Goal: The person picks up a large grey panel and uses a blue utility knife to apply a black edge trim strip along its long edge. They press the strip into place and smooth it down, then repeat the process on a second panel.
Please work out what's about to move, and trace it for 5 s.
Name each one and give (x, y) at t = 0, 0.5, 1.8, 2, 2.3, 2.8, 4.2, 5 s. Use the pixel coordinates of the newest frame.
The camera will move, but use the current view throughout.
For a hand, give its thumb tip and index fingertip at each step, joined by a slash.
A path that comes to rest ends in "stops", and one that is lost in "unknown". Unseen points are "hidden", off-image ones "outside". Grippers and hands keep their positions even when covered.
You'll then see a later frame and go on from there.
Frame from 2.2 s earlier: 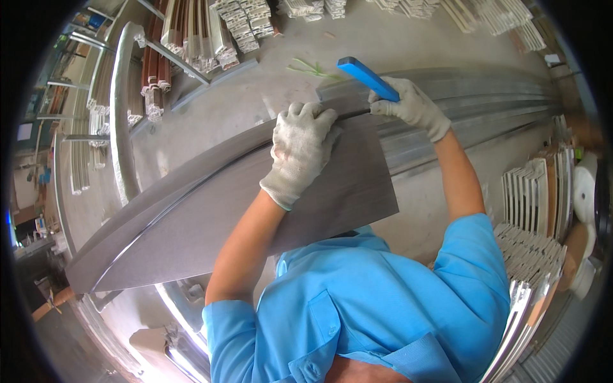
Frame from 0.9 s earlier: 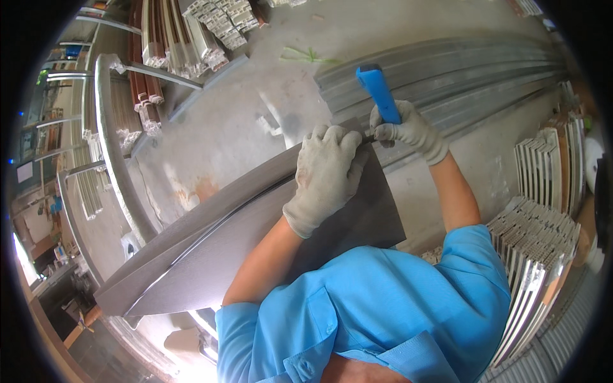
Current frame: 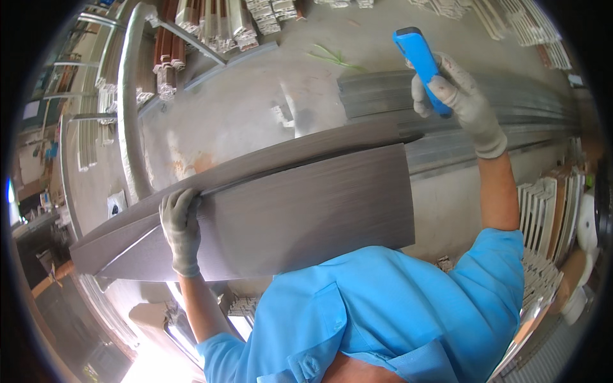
blue hand tool: (423, 69) (370, 109) (391, 130) (426, 113) (420, 129) (425, 134) (402, 125) (413, 117)
black edge trim strip: (244, 179) (242, 178) (235, 181) (243, 181) (244, 181) (246, 181) (233, 184) (236, 178)
left hand: (192, 199)/(191, 192) (200, 189)/(200, 183) (200, 186)/(197, 180) (239, 176)/(235, 164) (355, 167)/(352, 148) (351, 174)/(347, 147) (202, 201)/(183, 187) (374, 127)/(365, 114)
right hand: (434, 72)/(404, 61) (375, 120)/(365, 92) (404, 138)/(390, 116) (415, 139)/(414, 114) (409, 139)/(412, 125) (410, 147)/(418, 132) (408, 131)/(401, 114) (411, 144)/(412, 134)

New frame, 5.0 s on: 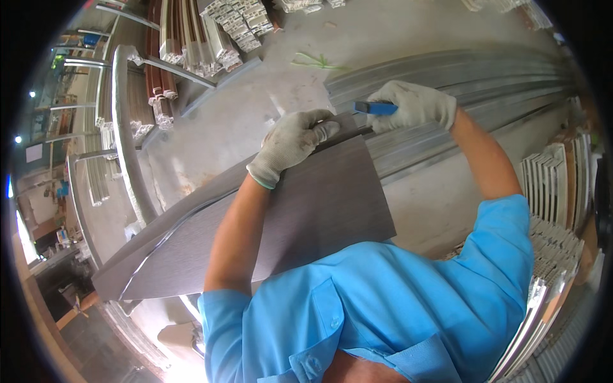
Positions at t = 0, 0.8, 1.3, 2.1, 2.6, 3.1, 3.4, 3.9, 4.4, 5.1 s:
blue hand tool: (376, 108) (379, 76) (317, 133) (192, 200) (292, 141) (340, 87) (223, 176) (176, 210) (132, 237) (136, 231)
black edge trim strip: (220, 197) (192, 213) (180, 221) (159, 220) (181, 218) (174, 220) (151, 234) (136, 234) (127, 241) (131, 231)
left hand: (336, 127)/(330, 115) (335, 169)/(327, 138) (154, 248)/(152, 243) (155, 221)/(156, 224) (154, 226)/(155, 229) (151, 226)/(155, 228) (143, 236)/(144, 231) (122, 245)/(124, 242) (121, 241)/(122, 239) (110, 265)/(110, 262)
right hand: (378, 136)/(380, 125) (372, 79)/(373, 72) (320, 143)/(306, 125) (193, 204)/(191, 198) (296, 150)/(287, 141) (342, 98)/(329, 82) (224, 186)/(218, 172) (178, 219)/(176, 205) (134, 244)/(131, 236) (139, 238)/(133, 224)

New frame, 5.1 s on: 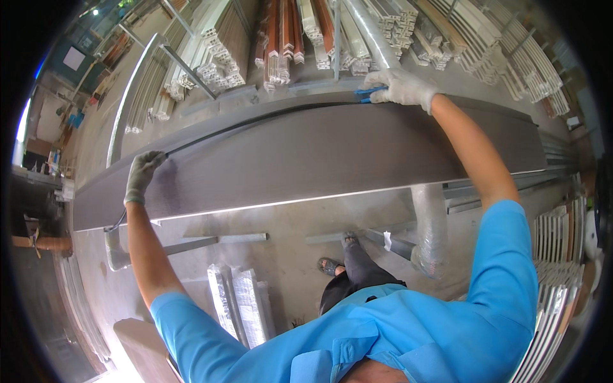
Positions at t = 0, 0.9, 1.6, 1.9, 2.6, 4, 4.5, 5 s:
blue hand tool: (372, 93) (259, 119) (202, 136) (239, 124) (256, 116) (209, 144) (253, 116) (207, 131)
black edge trim strip: (273, 115) (225, 141) (313, 135) (211, 148) (223, 144) (219, 165) (233, 160) (201, 163)
left hand: (163, 153)/(165, 150) (174, 142)/(173, 142) (169, 152)/(170, 148) (170, 152)/(171, 147) (86, 203)/(89, 199) (116, 174)/(114, 171) stops
right hand: (373, 101)/(365, 87) (258, 124)/(254, 119) (203, 142)/(202, 135) (233, 132)/(232, 128) (254, 123)/(258, 113) (209, 150)/(206, 142) (253, 124)/(252, 113) (207, 137)/(204, 130)

